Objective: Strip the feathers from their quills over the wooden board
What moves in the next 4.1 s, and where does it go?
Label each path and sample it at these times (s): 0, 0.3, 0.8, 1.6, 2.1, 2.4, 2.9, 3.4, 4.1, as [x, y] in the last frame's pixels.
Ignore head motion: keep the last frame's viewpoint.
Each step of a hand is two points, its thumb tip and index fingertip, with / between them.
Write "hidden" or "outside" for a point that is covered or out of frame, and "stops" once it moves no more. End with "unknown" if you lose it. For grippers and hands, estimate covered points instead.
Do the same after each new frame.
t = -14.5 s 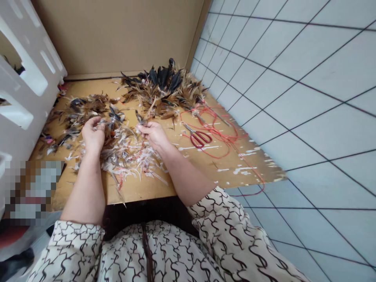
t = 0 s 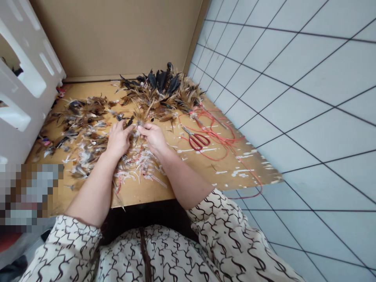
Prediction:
small bunch of brown feathers: [141, 119] [140, 119] [140, 121] [144, 117] [143, 118] [139, 120] [131, 125] [130, 124] [137, 121]
left hand: [129, 134]/[135, 128] [128, 133]/[132, 135] [129, 130]/[134, 132] [134, 130]/[134, 127] [138, 129]/[134, 135] [128, 126]/[122, 130] [127, 130]/[125, 132] [130, 128]/[126, 130] [135, 124]/[135, 132]
right hand: [133, 126]/[140, 131] [132, 126]/[139, 132] [133, 129]/[137, 130] [137, 126]/[141, 125] [135, 126]/[138, 127] [133, 127]/[136, 129] [127, 133]/[133, 137] [125, 134]/[131, 137] [130, 126]/[133, 128]

